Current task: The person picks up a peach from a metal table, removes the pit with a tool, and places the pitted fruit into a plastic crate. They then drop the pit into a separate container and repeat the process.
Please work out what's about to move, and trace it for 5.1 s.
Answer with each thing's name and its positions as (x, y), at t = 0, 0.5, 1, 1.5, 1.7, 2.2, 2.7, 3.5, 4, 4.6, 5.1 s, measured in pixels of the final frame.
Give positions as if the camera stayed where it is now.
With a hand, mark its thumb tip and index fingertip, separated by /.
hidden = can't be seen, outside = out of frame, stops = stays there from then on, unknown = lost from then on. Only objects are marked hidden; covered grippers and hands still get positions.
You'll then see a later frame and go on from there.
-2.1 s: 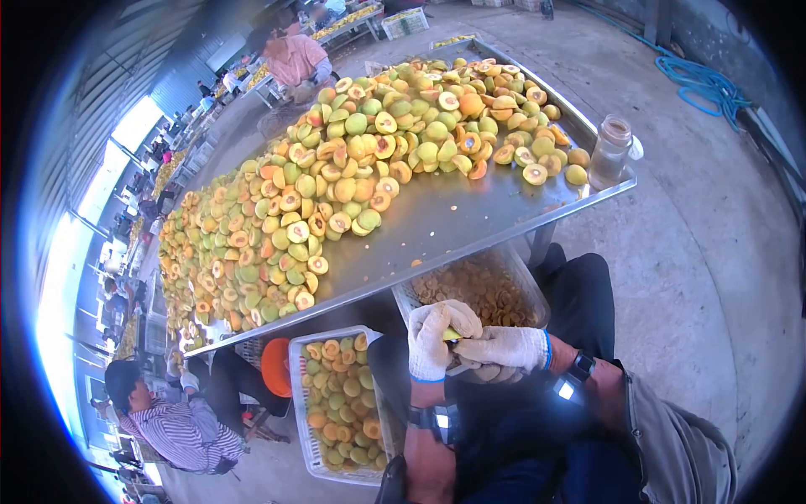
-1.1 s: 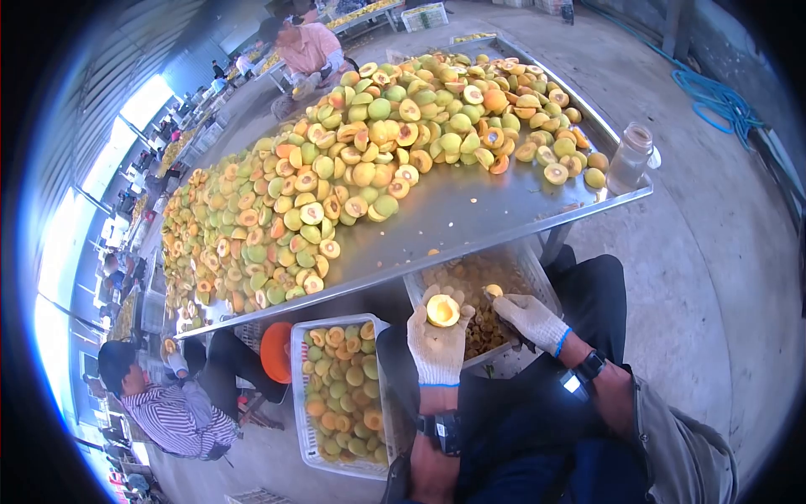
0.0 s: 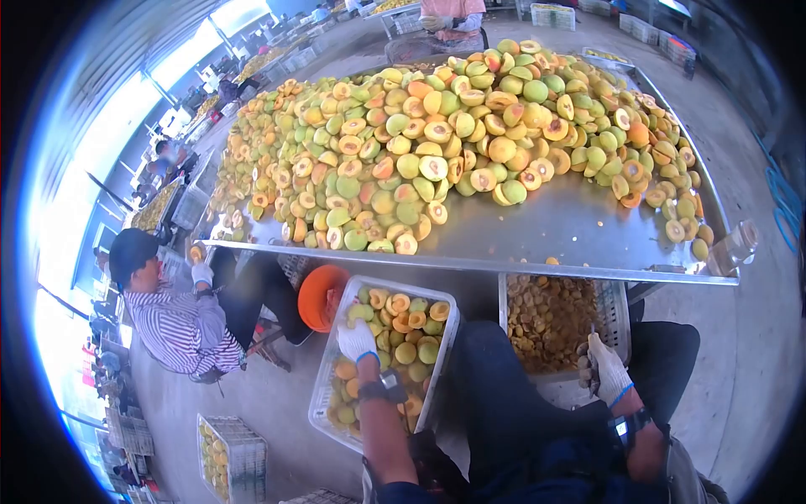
metal pitting tool: (593, 336) (589, 340) (608, 325) (631, 327) (618, 337) (614, 345) (611, 352) (613, 362) (613, 368) (636, 325) (584, 328)
yellow-orange peach half: (405, 244) (468, 249) (556, 256) (609, 324) (593, 324) (604, 331) (606, 336) (624, 350) (622, 354) (582, 316) (536, 326)
left hand: (357, 318)/(345, 317) (431, 223)/(413, 225) (538, 277)/(547, 248) (605, 330)/(599, 306) (573, 315)/(582, 295) (589, 313)/(599, 302) (590, 310)/(606, 313) (621, 324)/(628, 343) (621, 325)/(627, 351) (563, 308)/(576, 292) (525, 321)/(530, 299)
right hand: (595, 334)/(583, 353) (587, 339)/(580, 357) (606, 326)/(592, 341) (621, 331)/(610, 326) (612, 346)/(609, 343) (612, 352)/(614, 350) (611, 360)/(603, 360) (610, 367)/(594, 386) (612, 373)/(615, 395) (637, 332)/(621, 361) (569, 345)/(572, 344)

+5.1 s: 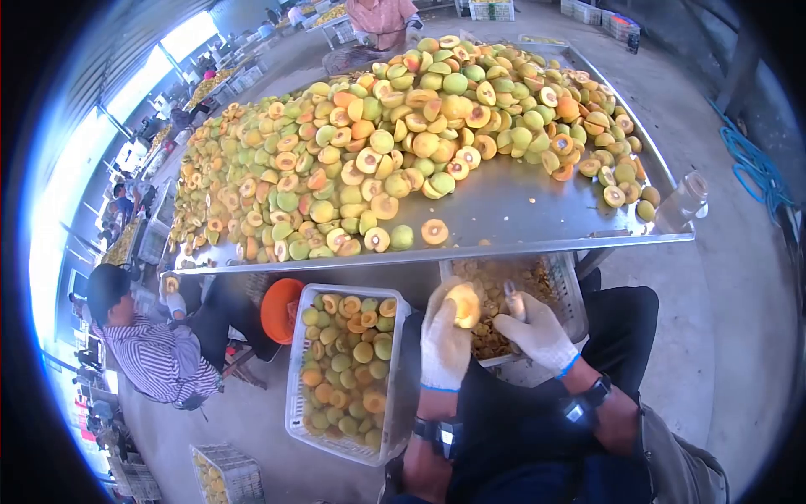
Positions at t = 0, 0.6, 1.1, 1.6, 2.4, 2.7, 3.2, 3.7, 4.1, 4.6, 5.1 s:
metal pitting tool: (514, 301) (555, 300) (535, 308) (523, 311) (519, 316) (516, 316) (527, 318) (534, 315) (534, 313) (544, 315) (538, 302)
yellow-orange peach half: (462, 305) (339, 311) hidden hidden hidden hidden hidden hidden hidden hidden hidden
orange peach half: (435, 232) (435, 232) (435, 232) (435, 232) (435, 232) (435, 232) (435, 232) (435, 232) (435, 232) (443, 232) (482, 288)
left hand: (449, 301)/(455, 280) (346, 307)/(335, 304) (326, 330)/(313, 321) (322, 331)/(322, 326) (313, 316)/(310, 317) (301, 324)/(301, 326) (314, 341)/(310, 342) (334, 336)/(325, 328) (340, 264)/(333, 258) (458, 228)/(445, 220) (473, 275)/(486, 268)
right hand: (500, 319)/(505, 318) (543, 308)/(544, 310) (524, 318)/(528, 320) (513, 324)/(518, 325) (511, 330)/(515, 330) (507, 330)/(513, 330) (516, 331)/(523, 333) (523, 329)/(529, 330) (524, 323)/(527, 324) (533, 320)/(534, 324) (535, 310)/(529, 313)

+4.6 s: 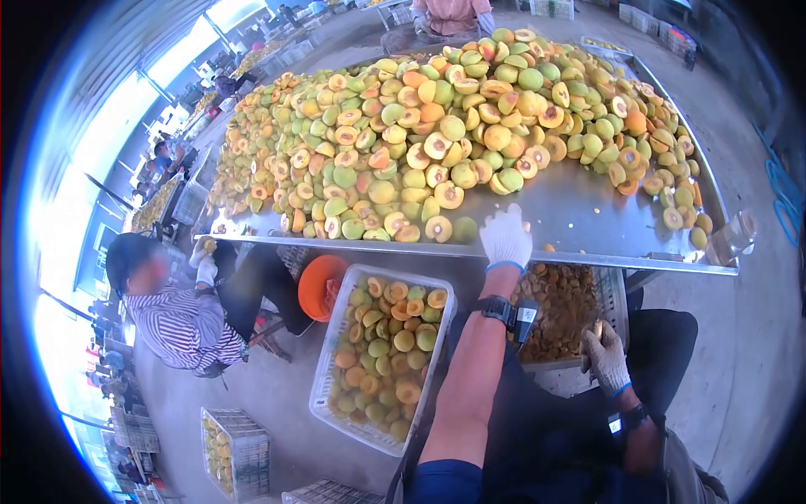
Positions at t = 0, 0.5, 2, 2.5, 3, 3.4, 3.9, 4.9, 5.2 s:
metal pitting tool: (597, 330) (599, 318) (589, 344) (599, 345) (606, 350) (615, 352) (610, 355) (610, 328) (608, 331)
orange peach half: (509, 231) (550, 297) (585, 328) (598, 329) (613, 338) (618, 342) (611, 342) (591, 338) (591, 321)
left hand: (525, 229)/(513, 219) (545, 283)/(559, 278) (574, 293)/(596, 316) (590, 292)/(610, 317) (618, 305)/(624, 334) (630, 309)/(632, 341) (618, 304)/(623, 343) (599, 334)/(600, 321) (603, 324)/(600, 323)
right hand: (586, 334)/(585, 337) (596, 326)/(588, 327) (586, 357)/(576, 354) (592, 355)/(583, 353) (599, 355)/(589, 375) (613, 355)/(612, 382) (612, 357)/(612, 384) (605, 338)/(614, 340) (604, 340)/(611, 339)

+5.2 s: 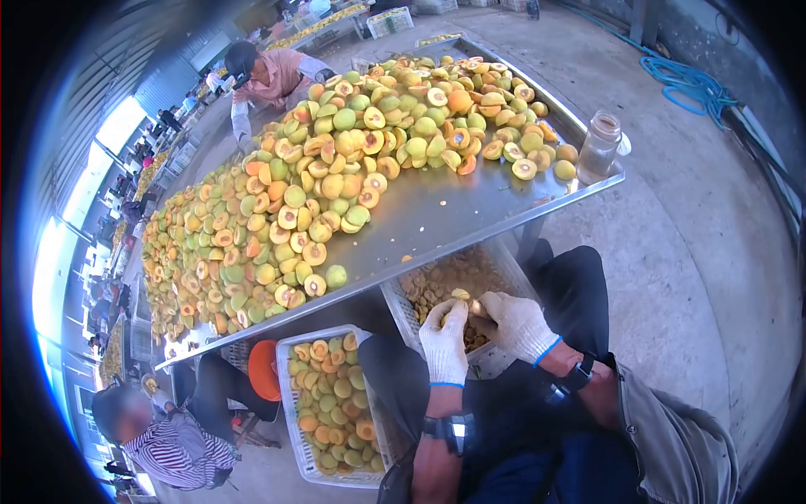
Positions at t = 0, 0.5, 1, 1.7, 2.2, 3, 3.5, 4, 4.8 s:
metal pitting tool: (477, 307) (472, 321) (460, 332) (471, 316) (476, 308) (468, 315) (450, 314) (447, 323) (426, 314)
orange peach half: (456, 306) (444, 321) (447, 325) (433, 325) (348, 348) (278, 364) hidden hidden hidden
pale green peach half: (315, 286) (315, 286) (315, 286) (315, 286) (315, 286) (315, 286) (315, 286) (335, 294) (386, 311)
left hand: (462, 305)/(465, 304) (419, 313)/(439, 297) (412, 313)/(442, 301) (396, 317)/(427, 305) (408, 313)/(406, 303) (283, 361)/(267, 358) (300, 360)/(289, 353) (332, 277)/(320, 272) (364, 310)/(378, 286)
right hand: (475, 317)/(488, 312) (472, 330)/(480, 325) (456, 339)/(464, 322) (472, 325)/(489, 319) (475, 318)/(490, 315) (465, 326)/(479, 319) (449, 324)/(459, 318) (445, 333)/(455, 324) (428, 325)/(434, 317)

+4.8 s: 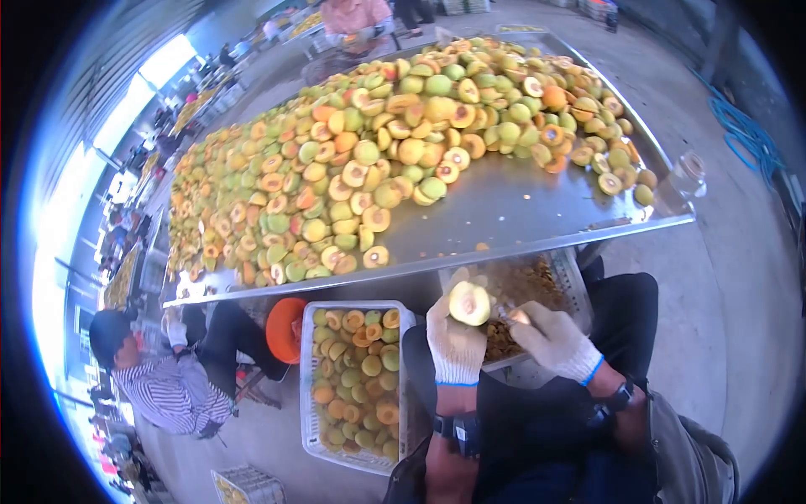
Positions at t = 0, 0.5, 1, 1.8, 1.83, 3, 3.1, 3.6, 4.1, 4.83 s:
metal pitting tool: (514, 315) (513, 313) (514, 323) (520, 339) (520, 339) (536, 349) (534, 350) (554, 299) (522, 317) (549, 300)
pale green peach half: (469, 302) (495, 310) (498, 313) (512, 326) (512, 326) (536, 337) (533, 338) (487, 309) (497, 317) (506, 327)
left hand: (446, 297)/(463, 273) (469, 297)/(491, 281) (476, 299)/(493, 292) (487, 301)/(515, 306) (488, 300)/(516, 307) (530, 312)/(549, 333) (530, 315)/(551, 336) (458, 300)/(481, 284) (475, 310)/(491, 291) (479, 315)/(502, 301)
right hand: (517, 328)/(518, 319) (513, 326)/(521, 322) (513, 329)/(516, 319) (516, 345)/(514, 372) (517, 345)/(516, 372) (536, 354)/(533, 379) (537, 353)/(542, 379) (556, 305)/(555, 332) (513, 333)/(515, 321) (534, 317)/(533, 322)

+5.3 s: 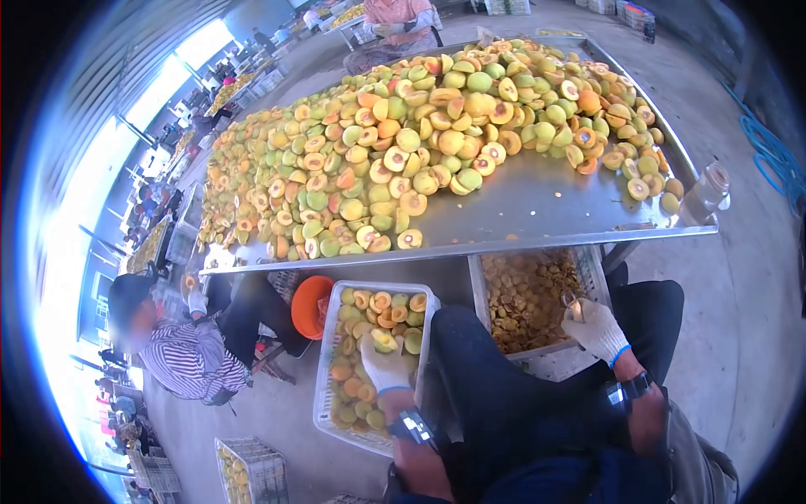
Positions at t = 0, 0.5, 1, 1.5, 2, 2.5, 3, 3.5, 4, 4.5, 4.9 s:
metal pitting tool: (574, 307) (565, 327) (558, 327) (551, 326) (553, 325) (570, 324) (558, 316) (549, 319) (546, 321) (542, 330) (546, 334)
pale green peach half: (383, 340) (351, 317) hidden hidden hidden hidden hidden hidden hidden hidden hidden
yellow peach half: (409, 239) (409, 239) (409, 239) (409, 239) (415, 232) (421, 224) (510, 297) (532, 312) (533, 313) (532, 315) (542, 321)
left hand: (394, 337)/(372, 328) (361, 322)/(345, 309) (357, 321)/(347, 316) (353, 310)/(352, 313) (410, 231)/(394, 238) (434, 223)/(416, 220) (479, 288)/(508, 274) (497, 296)/(525, 283) (493, 298)/(531, 290) (497, 287)/(539, 295) (514, 284)/(557, 313)
right hand: (567, 323)/(573, 320) (556, 338)/(566, 331) (549, 337)/(562, 332) (545, 336)/(555, 331) (543, 335)/(555, 329) (559, 335)/(570, 330) (559, 332)/(561, 323) (552, 330)/(557, 325) (545, 332)/(551, 319) (542, 339)/(547, 325) (547, 343)/(542, 355)

